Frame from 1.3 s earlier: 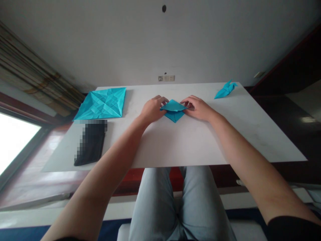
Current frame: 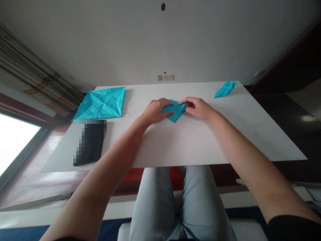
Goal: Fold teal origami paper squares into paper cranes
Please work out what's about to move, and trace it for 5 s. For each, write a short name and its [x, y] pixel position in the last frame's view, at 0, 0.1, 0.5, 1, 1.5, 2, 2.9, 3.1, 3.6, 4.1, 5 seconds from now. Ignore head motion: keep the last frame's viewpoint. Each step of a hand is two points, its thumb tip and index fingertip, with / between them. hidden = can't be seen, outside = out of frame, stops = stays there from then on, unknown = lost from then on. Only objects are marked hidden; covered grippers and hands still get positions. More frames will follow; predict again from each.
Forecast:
folded teal origami paper: [175, 110] [175, 111] [177, 112] [178, 114] [177, 113] [179, 113] [178, 114] [178, 114] [177, 115] [178, 116] [178, 119]
left hand: [172, 112]/[175, 106] [173, 113]/[174, 105] [177, 123]/[179, 110] [177, 119]/[178, 106] [178, 124]/[177, 107] [171, 119]/[166, 101] [170, 110]/[172, 109] [173, 113]/[174, 110] [173, 112]/[171, 110] [176, 118]/[172, 110] [178, 126]/[176, 114]
right hand: [183, 110]/[178, 106] [184, 110]/[178, 107] [182, 111]/[181, 109] [180, 108]/[180, 105] [179, 105]/[182, 104] [178, 112]/[175, 105] [184, 109]/[181, 109] [182, 109]/[180, 110] [178, 113]/[176, 112] [178, 122]/[175, 111] [179, 123]/[176, 104]

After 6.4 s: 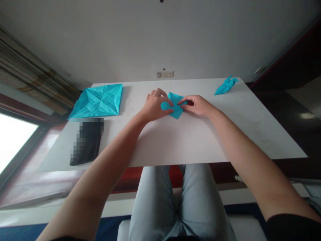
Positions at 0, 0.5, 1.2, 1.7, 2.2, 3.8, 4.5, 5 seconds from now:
left hand: [171, 112]/[171, 105] [170, 110]/[172, 108] [171, 110]/[170, 106] [172, 109]/[169, 107] [170, 108]/[168, 108] [168, 111]/[166, 100] [167, 112]/[164, 97] [169, 112]/[169, 110]
right hand: [178, 108]/[178, 106] [179, 111]/[178, 105] [177, 110]/[177, 107] [173, 109]/[175, 109] [180, 106]/[180, 106] [179, 108]/[180, 100] [182, 111]/[185, 108] [182, 105]/[181, 106]

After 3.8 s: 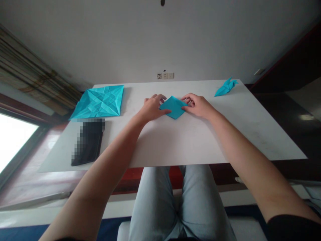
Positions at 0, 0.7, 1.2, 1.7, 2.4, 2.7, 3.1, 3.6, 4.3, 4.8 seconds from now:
folded teal origami paper: [174, 107] [175, 106] [178, 110] [178, 112] [178, 112] [177, 108] [178, 108] [179, 106] [176, 105] [180, 105]
left hand: [169, 112]/[166, 101] [168, 113]/[164, 98] [169, 113]/[169, 111] [168, 109]/[167, 105] [166, 107]/[171, 106] [167, 104]/[169, 106] [171, 116]/[172, 104] [173, 116]/[169, 103] [170, 111]/[167, 94] [179, 110]/[172, 102]
right hand: [180, 109]/[181, 101] [183, 112]/[185, 109] [183, 106]/[181, 108] [180, 116]/[176, 112] [177, 119]/[173, 109] [178, 119]/[171, 101] [178, 121]/[173, 93] [186, 96]/[181, 89] [179, 111]/[179, 100] [183, 103]/[183, 100]

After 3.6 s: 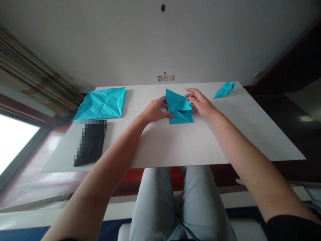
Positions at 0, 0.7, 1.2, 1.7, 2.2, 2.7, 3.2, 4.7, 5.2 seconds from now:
folded teal origami paper: [179, 108] [176, 107] [180, 107] [181, 107] [180, 107] [179, 107] [175, 109] [177, 114] [177, 114]
left hand: [174, 118]/[169, 105] [170, 113]/[168, 96] [179, 112]/[173, 104] [179, 110]/[171, 110] [168, 108]/[172, 107] [171, 108]/[171, 103] [169, 109]/[169, 98] [174, 112]/[178, 108] [176, 117]/[176, 102]
right hand: [186, 98]/[182, 91] [180, 112]/[179, 102] [183, 105]/[184, 102] [186, 102]/[185, 102] [187, 97]/[186, 98] [185, 107]/[183, 100] [183, 112]/[180, 102] [183, 110]/[178, 101] [180, 118]/[178, 100]

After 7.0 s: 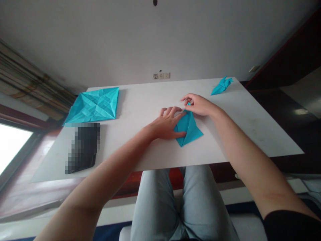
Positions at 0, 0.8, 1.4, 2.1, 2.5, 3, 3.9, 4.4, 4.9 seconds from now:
folded teal origami paper: [188, 127] [177, 118] [177, 119] [178, 121] [176, 120] [176, 124] [177, 124] [176, 124] [174, 118]
left hand: [184, 134]/[187, 113] [175, 121]/[174, 105] [178, 120]/[175, 105] [180, 128]/[174, 102] [180, 116]/[173, 97] [179, 99]/[174, 100] [175, 93]/[170, 94] [176, 95]/[171, 98] [178, 103]/[172, 102]
right hand: [185, 109]/[180, 102] [180, 109]/[176, 103] [178, 116]/[174, 105] [178, 106]/[179, 103] [174, 105]/[178, 104] [173, 109]/[182, 107] [173, 106]/[184, 105] [172, 107]/[183, 106] [174, 103]/[181, 102]

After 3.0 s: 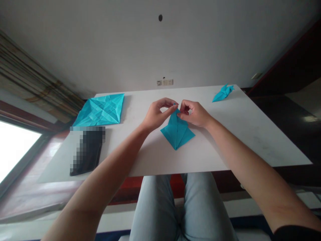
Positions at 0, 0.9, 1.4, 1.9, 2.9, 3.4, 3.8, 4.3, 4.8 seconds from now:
folded teal origami paper: [177, 130] [179, 130] [177, 130] [175, 124] [175, 107] [175, 106] [175, 106] [178, 113] [175, 108]
left hand: [180, 106]/[176, 107] [176, 101]/[172, 101] [177, 102]/[172, 105] [179, 110]/[173, 108] [172, 104]/[163, 97] [173, 106]/[163, 97] [171, 103]/[162, 96] [176, 109]/[173, 106] [170, 97]/[174, 107]
right hand: [175, 116]/[183, 114] [175, 113]/[185, 111] [174, 113]/[184, 112] [175, 110]/[183, 109] [179, 105]/[184, 101] [179, 104]/[181, 98] [180, 105]/[184, 95] [177, 110]/[177, 107] [179, 103]/[177, 107]

